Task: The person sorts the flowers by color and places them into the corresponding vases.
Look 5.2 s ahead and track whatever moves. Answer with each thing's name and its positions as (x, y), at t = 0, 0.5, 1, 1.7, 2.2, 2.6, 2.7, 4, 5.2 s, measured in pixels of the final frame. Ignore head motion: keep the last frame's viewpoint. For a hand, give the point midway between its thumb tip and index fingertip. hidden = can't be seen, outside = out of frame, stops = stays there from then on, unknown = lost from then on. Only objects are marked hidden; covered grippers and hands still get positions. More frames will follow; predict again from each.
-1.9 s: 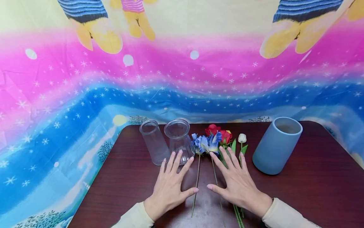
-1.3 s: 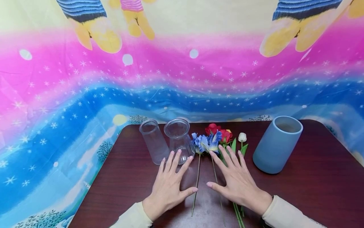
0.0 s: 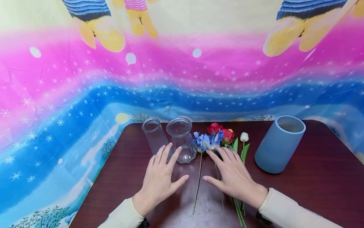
left hand: (186, 162) (179, 156) (169, 147) (156, 131) (146, 121) (146, 120) (146, 120) (145, 125) (145, 125)
right hand: (207, 165) (205, 165) (203, 165) (203, 164) (199, 164) (197, 164) (197, 164) (199, 168) (202, 169)

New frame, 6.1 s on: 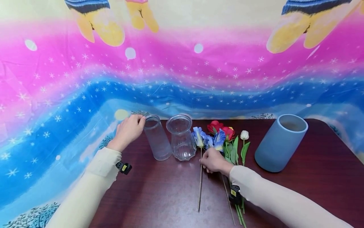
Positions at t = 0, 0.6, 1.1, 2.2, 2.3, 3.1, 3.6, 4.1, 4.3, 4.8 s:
blue iris flower: (200, 139) (199, 133) (200, 129) (211, 115) (213, 114) (230, 104) (240, 103) (242, 99) (243, 98) (242, 91)
right hand: (204, 165) (202, 161) (202, 158) (205, 143) (205, 142) (211, 130) (212, 125) (211, 123) (210, 120) (206, 115)

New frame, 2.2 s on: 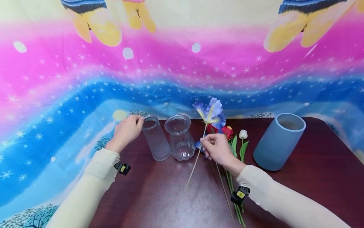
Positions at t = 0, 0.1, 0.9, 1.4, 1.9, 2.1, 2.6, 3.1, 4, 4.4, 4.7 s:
blue iris flower: (209, 115) (211, 113) (228, 104) (237, 102) (239, 99) (240, 97) (240, 90) (236, 86) (216, 73) (202, 70) (195, 75)
right hand: (203, 143) (204, 141) (209, 129) (210, 125) (209, 122) (208, 120) (204, 114) (199, 110) (185, 100) (178, 99) (173, 99)

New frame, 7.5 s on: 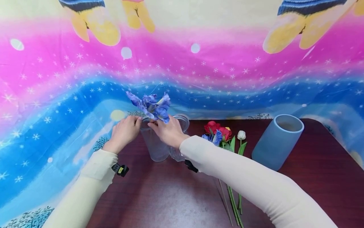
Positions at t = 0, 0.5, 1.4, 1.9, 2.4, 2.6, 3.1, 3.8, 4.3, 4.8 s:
blue iris flower: (151, 108) (143, 110) (146, 105) stops
right hand: (151, 125) (153, 126) (159, 120) (170, 122) (178, 127) (182, 129) (191, 135) (205, 144) (212, 158) (216, 168)

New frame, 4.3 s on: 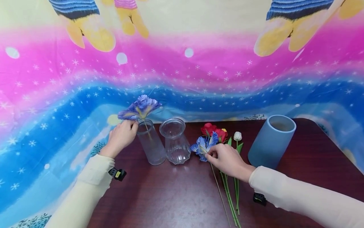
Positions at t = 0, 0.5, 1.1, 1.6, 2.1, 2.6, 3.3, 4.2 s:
blue iris flower: (205, 147) (205, 147) (205, 147) (203, 147) (204, 145) (203, 142) (205, 136) (205, 127)
right hand: (209, 159) (213, 169) (218, 177) (218, 179) (217, 176) (216, 173) (216, 168) (214, 161)

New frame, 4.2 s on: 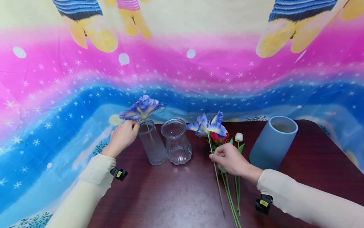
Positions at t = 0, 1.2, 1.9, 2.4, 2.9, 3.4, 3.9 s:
blue iris flower: (207, 128) (224, 98) (222, 92) (205, 80) (187, 75) (172, 82) (163, 89)
right hand: (215, 161) (203, 133) (186, 121) (174, 111) (165, 105) (158, 111) (154, 117)

